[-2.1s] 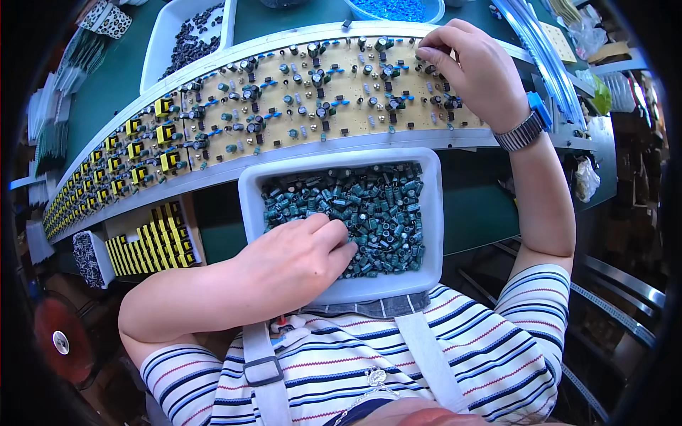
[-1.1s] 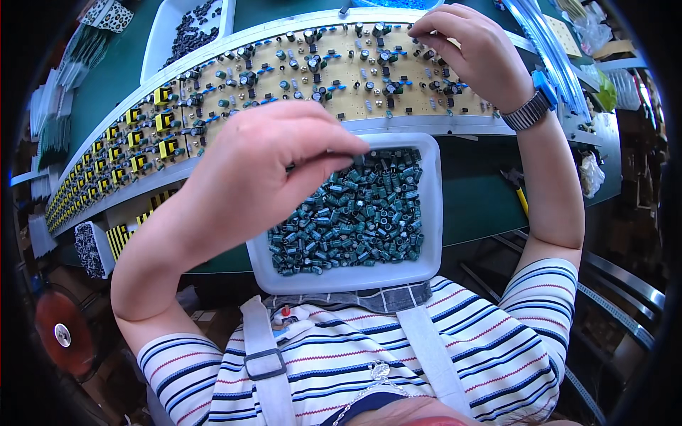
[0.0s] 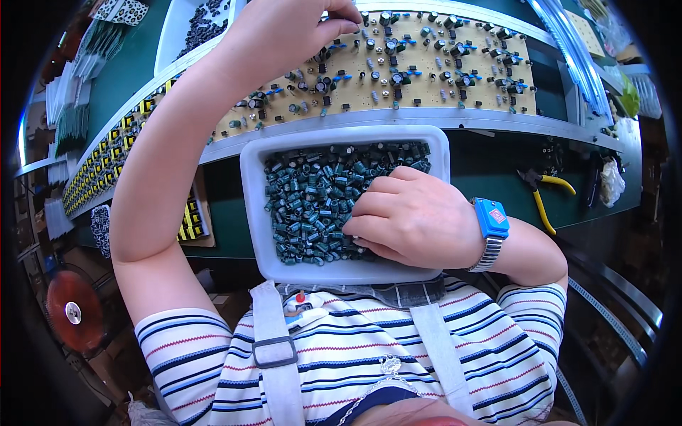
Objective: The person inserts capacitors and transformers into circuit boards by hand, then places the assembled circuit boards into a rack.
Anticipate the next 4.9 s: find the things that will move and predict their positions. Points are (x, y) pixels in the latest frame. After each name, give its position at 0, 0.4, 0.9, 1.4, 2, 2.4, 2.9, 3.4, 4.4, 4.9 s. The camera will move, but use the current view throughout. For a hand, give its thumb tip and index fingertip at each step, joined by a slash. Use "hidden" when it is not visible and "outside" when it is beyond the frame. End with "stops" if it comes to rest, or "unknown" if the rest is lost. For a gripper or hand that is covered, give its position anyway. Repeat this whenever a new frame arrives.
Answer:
small green capacitor: hidden (351, 208) (433, 57) (420, 61) (425, 67) stops
small green capacitor: hidden hidden hidden hidden (354, 105) (352, 68) (371, 70) hidden hidden hidden
small green capacitor: hidden hidden hidden hidden hidden hidden (357, 223) (440, 95) (422, 93) (422, 93)
left hand: (349, 29)/(348, 22) (372, 29)/(382, 21) (352, 242)/(351, 233) (347, 243)/(360, 230) (326, 119)/(347, 97) (347, 69)/(349, 57) (364, 71)/(363, 64) (354, 243)/(357, 234) (349, 115)/(351, 104) (348, 105)/(337, 97)
right hand: (373, 243)/(363, 229) (379, 222)/(365, 206) (446, 63)/(441, 49) (424, 63)/(438, 54) (411, 135)/(413, 114) (381, 236)/(370, 222) (395, 232)/(376, 224) (449, 102)/(445, 89) (378, 245)/(368, 226) (415, 234)/(411, 222)

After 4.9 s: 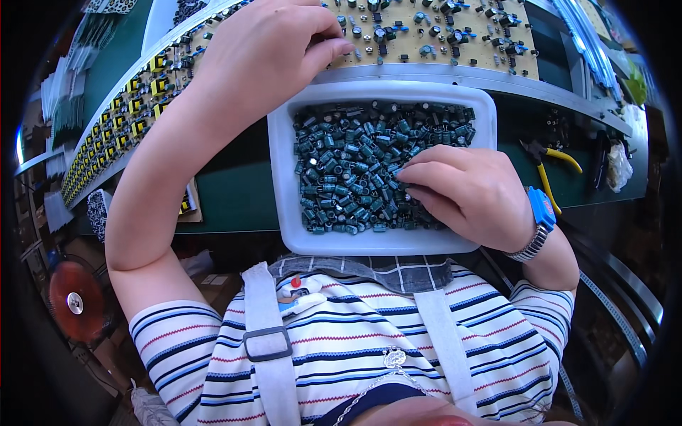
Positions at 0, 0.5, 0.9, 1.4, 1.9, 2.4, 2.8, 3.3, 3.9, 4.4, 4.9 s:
small green capacitor: (399, 175) (496, 91) (495, 51) (486, 51) stops
small green capacitor: hidden hidden hidden hidden (496, 24) (503, 13) (504, 8) hidden hidden hidden hidden
small green capacitor: hidden hidden hidden hidden hidden hidden hidden (546, 73) (538, 59) stops
left hand: (344, 49)/(332, 42) (388, 91)/(373, 71) (371, 202)/(392, 188) (375, 199)/(383, 189) (480, 26)/(491, 17) (502, 10)/(501, 9) (499, 7)/(492, 3) (499, 43)/(508, 32) (416, 183)/(433, 172) (470, 120)/(495, 120) outside
right hand: (423, 196)/(418, 181) (501, 123)/(499, 101) (512, 56)/(506, 42) (505, 50)/(500, 36) (446, 189)/(439, 175) (439, 192)/(444, 176) (452, 187)/(454, 166) (559, 84)/(559, 65) (551, 63)/(548, 56) (549, 69)/(552, 60) (437, 189)/(430, 178)

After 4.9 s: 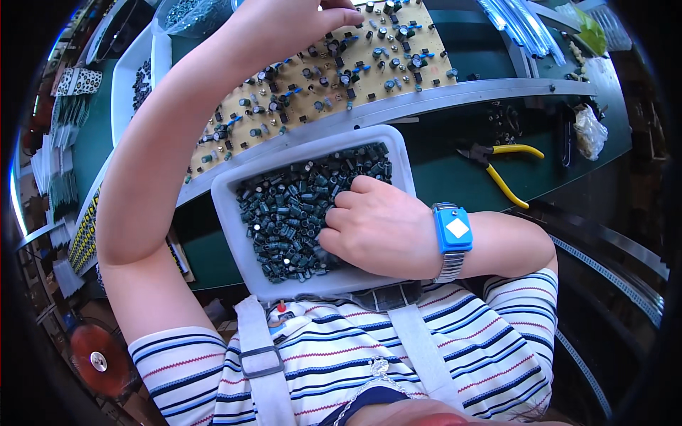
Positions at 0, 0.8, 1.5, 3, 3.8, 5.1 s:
small green capacitor: hidden (344, 198) (445, 44) (438, 42) stops
left hand: (359, 16)/(349, 16) (365, 18)/(347, 15) (383, 67)/(363, 53) (319, 246)/(320, 239) (430, 15)/(425, 15) (428, 8)/(433, 7)
right hand: (352, 245)/(344, 237) (363, 206)/(334, 191) (456, 43)/(450, 29) (441, 43)/(447, 36) (482, 401)/(484, 318) (370, 269)/(368, 247)

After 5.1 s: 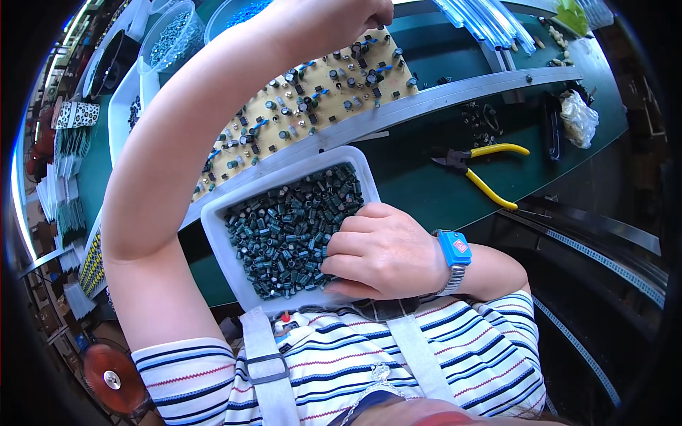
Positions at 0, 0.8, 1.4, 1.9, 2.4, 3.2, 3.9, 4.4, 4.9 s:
white tray of green capacitors: (296, 231) (314, 252) (90, 212) (99, 150) (106, 155) stops
cardboard tray of yellow transformers: (171, 283) (171, 283) (171, 283) (171, 283) (171, 283) (169, 288) (212, 275) (264, 256) (272, 248)
right hand: (338, 288)/(333, 269) (365, 292)/(360, 273) (87, 265)/(95, 258) (89, 194)/(94, 182) (95, 287)/(97, 279) (198, 324)/(166, 297) (267, 314)/(226, 283) (333, 287)/(308, 260) (293, 241)/(271, 224)

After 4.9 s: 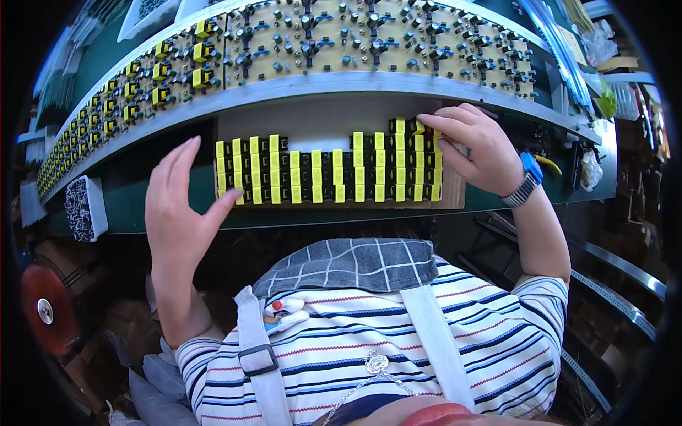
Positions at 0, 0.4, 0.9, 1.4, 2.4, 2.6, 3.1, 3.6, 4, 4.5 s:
yellow and black transformer: (420, 126) (453, 116) (457, 54) stops
yellow and black transformer: hidden hidden (408, 125) (396, 52) (403, 51) (403, 52) (396, 52) stops
yellow and black transformer: hidden hidden hidden hidden (478, 80) (486, 48) (484, 31) (461, 24) (455, 24) (461, 27)
left hand: (214, 185)/(199, 138) (392, 136)/(414, 117) (391, 123)/(400, 113) (405, 56)/(426, 31) (398, 40)/(424, 22) (403, 39)/(430, 22) (396, 40)/(417, 25) (402, 114)/(416, 95) (372, 138)/(388, 118) (379, 137)/(390, 119)
right hand: (445, 140)/(434, 114) (468, 124)/(459, 99) (472, 62)/(460, 26) (465, 125)/(455, 98) (484, 98)/(479, 73) (495, 64)/(490, 38) (496, 48)/(491, 24) (470, 34)/(462, 7) (461, 35)/(453, 10) (494, 72)/(493, 60)

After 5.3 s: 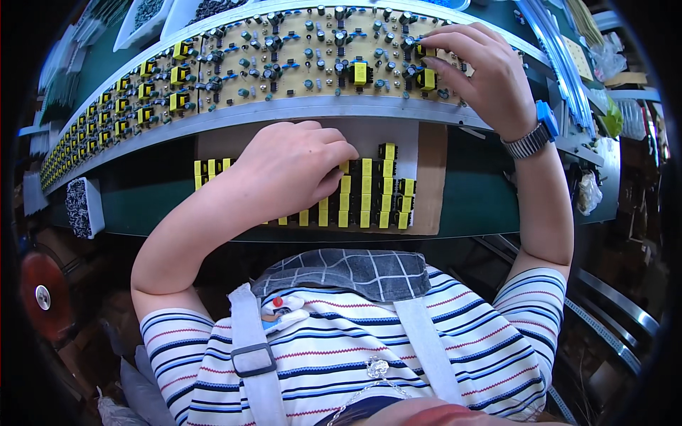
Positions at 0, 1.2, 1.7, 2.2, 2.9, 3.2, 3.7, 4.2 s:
yellow and black transformer: (345, 167) (288, 78) stops
yellow and black transformer: hidden (391, 161) (391, 52) (361, 45) stops
yellow and black transformer: hidden (317, 172) (317, 172) (315, 175) (276, 43) (279, 35) (283, 36) (286, 40)
left hand: (336, 170)/(347, 157) (270, 87)/(287, 58) (296, 148)/(318, 122) (299, 187)/(312, 172) (269, 46)/(286, 15) (277, 31)/outside (281, 28)/outside (275, 39)/(298, 4)
right hand: (436, 59)/(431, 43) (409, 177)/(391, 158) (398, 70)/(389, 40) (358, 54)/(334, 19) (385, 178)/(370, 154) (399, 187)/(384, 162) (407, 183)/(398, 162) (403, 179)/(391, 156)

